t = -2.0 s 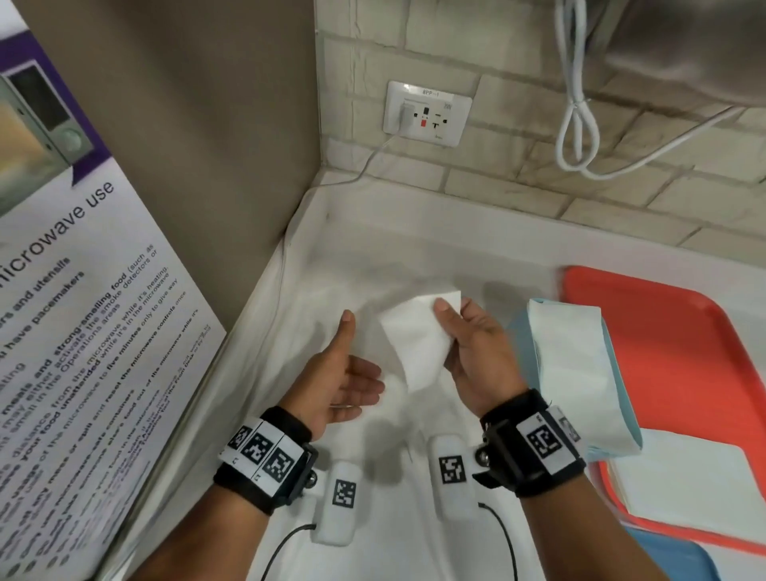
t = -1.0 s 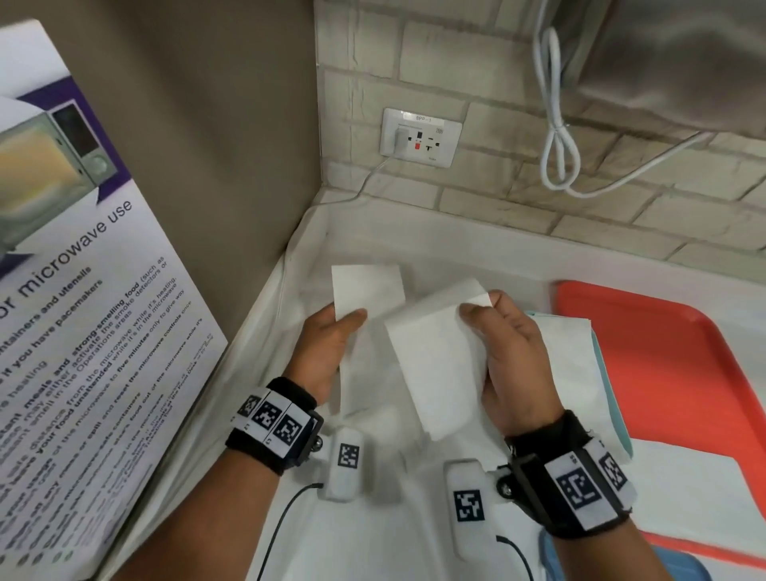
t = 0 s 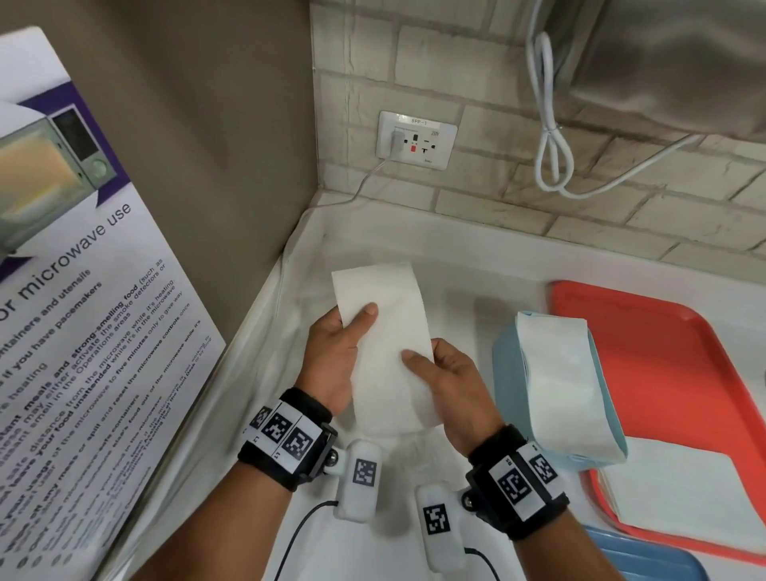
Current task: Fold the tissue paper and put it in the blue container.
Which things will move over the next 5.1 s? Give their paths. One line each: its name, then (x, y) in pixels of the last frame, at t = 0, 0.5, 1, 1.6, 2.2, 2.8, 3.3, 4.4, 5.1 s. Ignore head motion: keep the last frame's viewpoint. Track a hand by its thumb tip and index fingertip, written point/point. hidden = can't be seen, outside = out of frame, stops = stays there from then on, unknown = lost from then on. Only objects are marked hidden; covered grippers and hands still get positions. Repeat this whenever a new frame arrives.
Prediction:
stack of folded white tissues: (384, 347) (325, 287) (323, 305) (323, 294) (358, 325) (364, 320) (308, 276) (324, 306) (383, 328)
folded white tissue: hidden (393, 356) (391, 340) (430, 311) (385, 334) hidden hidden hidden hidden
folded white tissue: hidden hidden hidden hidden hidden hidden (391, 339) (408, 348) (390, 332)
left hand: (371, 308)/(379, 304) (312, 271)/(316, 266) (310, 280)/(313, 275) (311, 273)/(315, 264) (355, 280)/(373, 278) (351, 293)/(358, 276) (294, 262)/(297, 249) (313, 288)/(286, 262) (353, 280)/(372, 282)
right hand: (403, 352)/(406, 359) (419, 341)/(419, 349) (402, 330)/(422, 328) (450, 286)/(451, 278) (406, 283)/(421, 298) (384, 309)/(403, 282) (376, 363)/(400, 360) (433, 316)/(425, 308) (414, 309)/(425, 307)

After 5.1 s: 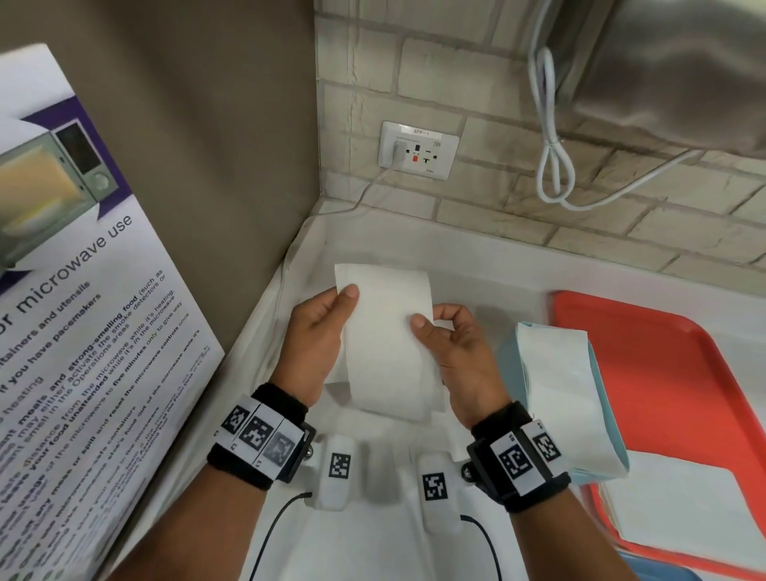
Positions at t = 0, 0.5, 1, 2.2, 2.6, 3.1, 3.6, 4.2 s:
stack of folded white tissues: (383, 339) (351, 311) (375, 336) (368, 351) (343, 322) (337, 318) (333, 318) (347, 312)
folded white tissue: (390, 343) (433, 326) (395, 348) hidden hidden hidden hidden hidden
folded white tissue: hidden hidden hidden hidden (415, 347) (407, 337) (413, 337) (441, 303)
left hand: (353, 290)/(372, 292) (330, 263)/(322, 268) (350, 281)/(359, 259) (361, 314)/(360, 296) (336, 312)/(340, 289) (323, 307)/(329, 288) (321, 305)/(309, 268) (344, 288)/(311, 237)
right hand: (414, 320)/(425, 318) (452, 309)/(452, 312) (403, 301)/(416, 318) (391, 326)/(395, 313) (427, 329)/(445, 321) (426, 331)/(432, 324) (432, 320)/(436, 319) (458, 305)/(472, 293)

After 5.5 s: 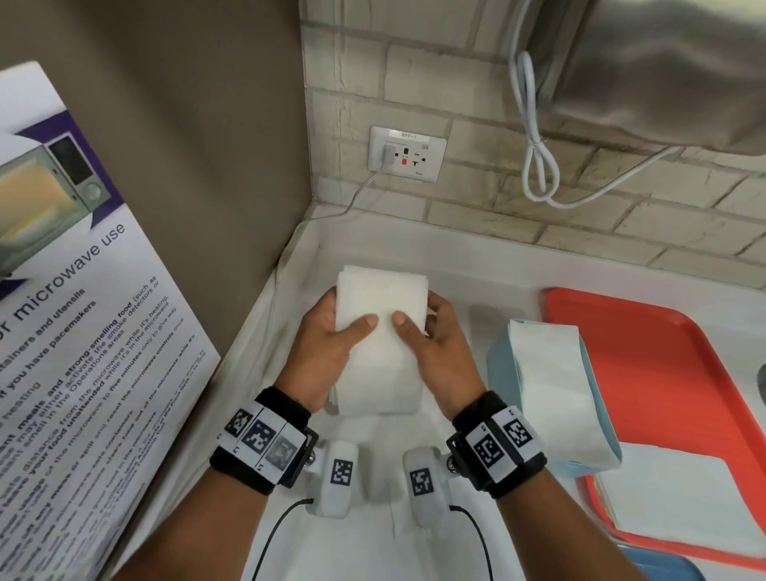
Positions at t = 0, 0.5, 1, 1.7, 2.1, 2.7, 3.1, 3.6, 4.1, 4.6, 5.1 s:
stack of folded white tissues: (379, 340) (331, 314) (330, 322) (336, 320) (363, 342) (375, 361) (332, 333) (332, 338) (331, 326) (369, 364) (345, 348)
folded white tissue: hidden (394, 395) (400, 392) (411, 372) (385, 398) hidden hidden hidden hidden hidden hidden
folded white tissue: hidden hidden hidden (408, 481) (408, 481) (408, 481) (408, 481) (408, 481) (405, 382) (383, 382) hidden
left hand: (372, 315)/(369, 288) (324, 294)/(321, 277) (321, 299)/(320, 284) (323, 295)/(329, 281) (375, 317)/(386, 306) (369, 323)/(372, 303) (322, 303)/(319, 284) (321, 308)/(320, 291) (311, 299)/(317, 286) (359, 302)/(373, 300) (339, 310)/(330, 287)
right hand: (395, 311)/(414, 294) (410, 373)/(426, 355) (414, 381)/(429, 365) (404, 351)/(411, 354) (386, 314)/(390, 314) (403, 297)/(408, 301) (420, 369)/(438, 363) (427, 372)/(438, 375) (413, 346)/(424, 347) (404, 291)/(417, 296) (423, 315)/(434, 318)

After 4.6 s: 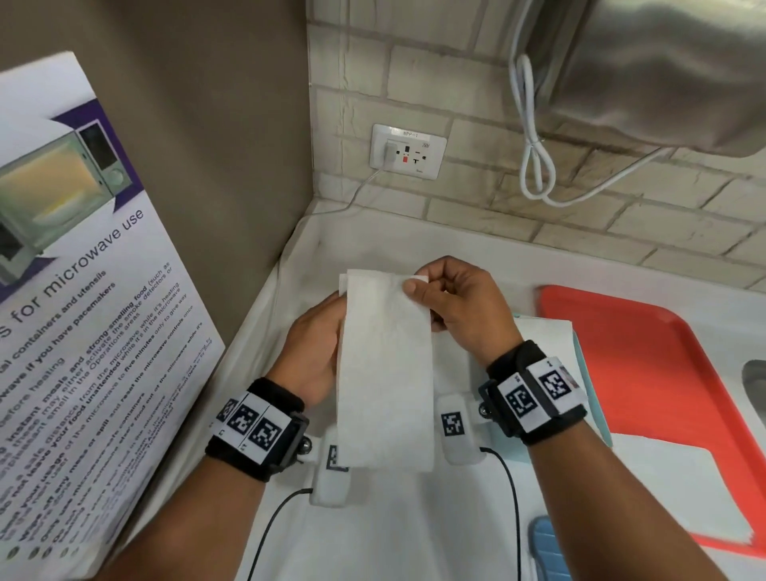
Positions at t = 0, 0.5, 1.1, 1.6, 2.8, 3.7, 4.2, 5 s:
stack of folded white tissues: (371, 353) (347, 339) (322, 313) (330, 326) (382, 354) (377, 362) (384, 368) (405, 334)
folded white tissue: hidden (416, 363) (397, 346) (394, 334) hidden hidden hidden hidden
left hand: (362, 294)/(375, 293) (341, 301)/(333, 279) (314, 290)/(307, 273) (322, 282)/(325, 273) (362, 358)/(344, 308) (360, 360)/(350, 358) (356, 377)/(354, 363) (398, 272)/(398, 306)
right hand: (406, 283)/(418, 288) (423, 308)/(432, 312) (411, 357)/(421, 359) (413, 311)/(407, 313) (416, 364)/(418, 356) (418, 370)/(419, 361) (422, 373)/(421, 362) (415, 415)/(426, 378)

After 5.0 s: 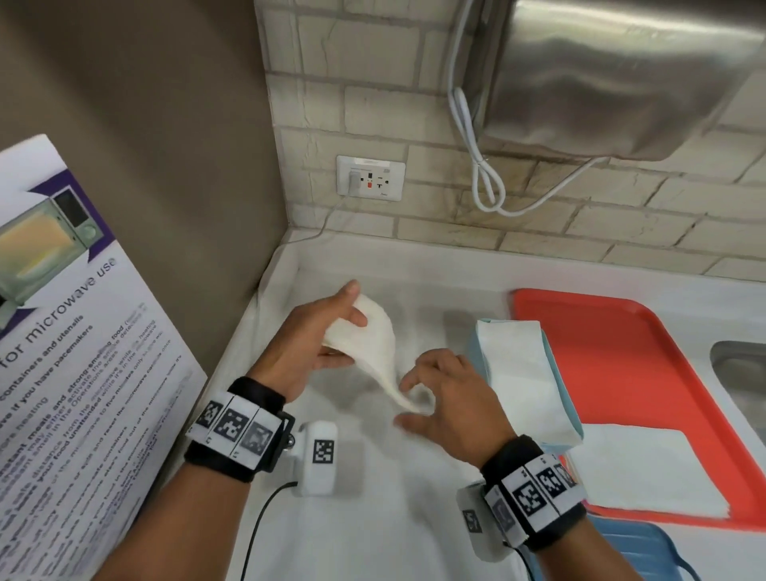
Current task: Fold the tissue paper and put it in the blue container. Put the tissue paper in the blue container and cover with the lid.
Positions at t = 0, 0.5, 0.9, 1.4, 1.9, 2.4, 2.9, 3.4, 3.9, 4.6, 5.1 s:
stack of folded white tissues: (375, 347) (551, 362) (575, 371) (578, 376) (590, 379) (578, 382) (587, 380) (578, 375) (594, 391) (692, 411) (692, 411)
left hand: (360, 291)/(365, 322) (469, 305)/(484, 279) (508, 322)/(502, 294) (503, 335)/(502, 314) (522, 358)/(528, 352) (512, 361)/(512, 351) (528, 388)/(518, 353) (523, 410)/(521, 347) (523, 410)/(527, 348) (634, 480)/(620, 434) (613, 477)/(604, 427)
right hand: (392, 424)/(401, 388) (484, 384)/(478, 359) (535, 398)/(550, 383) (536, 408)/(551, 392) (499, 452)/(512, 453) (513, 466)/(515, 451) (506, 455)/(493, 433) (504, 457)/(503, 447) (500, 451)/(495, 444) (653, 480)/(632, 420) (649, 459)/(644, 426)

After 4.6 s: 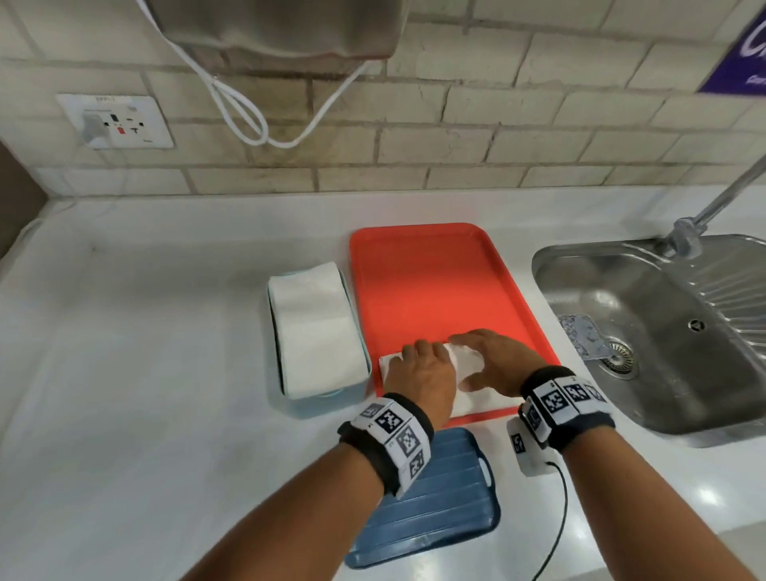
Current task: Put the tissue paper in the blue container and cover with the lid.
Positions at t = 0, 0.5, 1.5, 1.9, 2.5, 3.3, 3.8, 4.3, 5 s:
light blue container: (318, 343) (318, 343) (318, 343) (318, 343) (318, 343) (276, 367) (266, 369) stops
flat white tissue bundle: (464, 379) (461, 380) (458, 366) (376, 301) (307, 317) (282, 347) (265, 352) (274, 351) (265, 355)
left hand: (439, 393)/(431, 353) (428, 394)/(422, 350) (439, 356)/(438, 325) (340, 276)/(350, 245) (298, 268)/(307, 241) (233, 320)/(222, 307) (215, 336)/(189, 318) (227, 348)/(198, 320) (236, 391)/(258, 368)
right hand: (462, 388)/(449, 338) (459, 370)/(457, 341) (471, 358)/(477, 343) (432, 335)/(420, 322) (326, 347)/(331, 340) (336, 336)/(342, 311) (330, 337)/(337, 310) (331, 337)/(342, 304) (292, 378)/(278, 333)

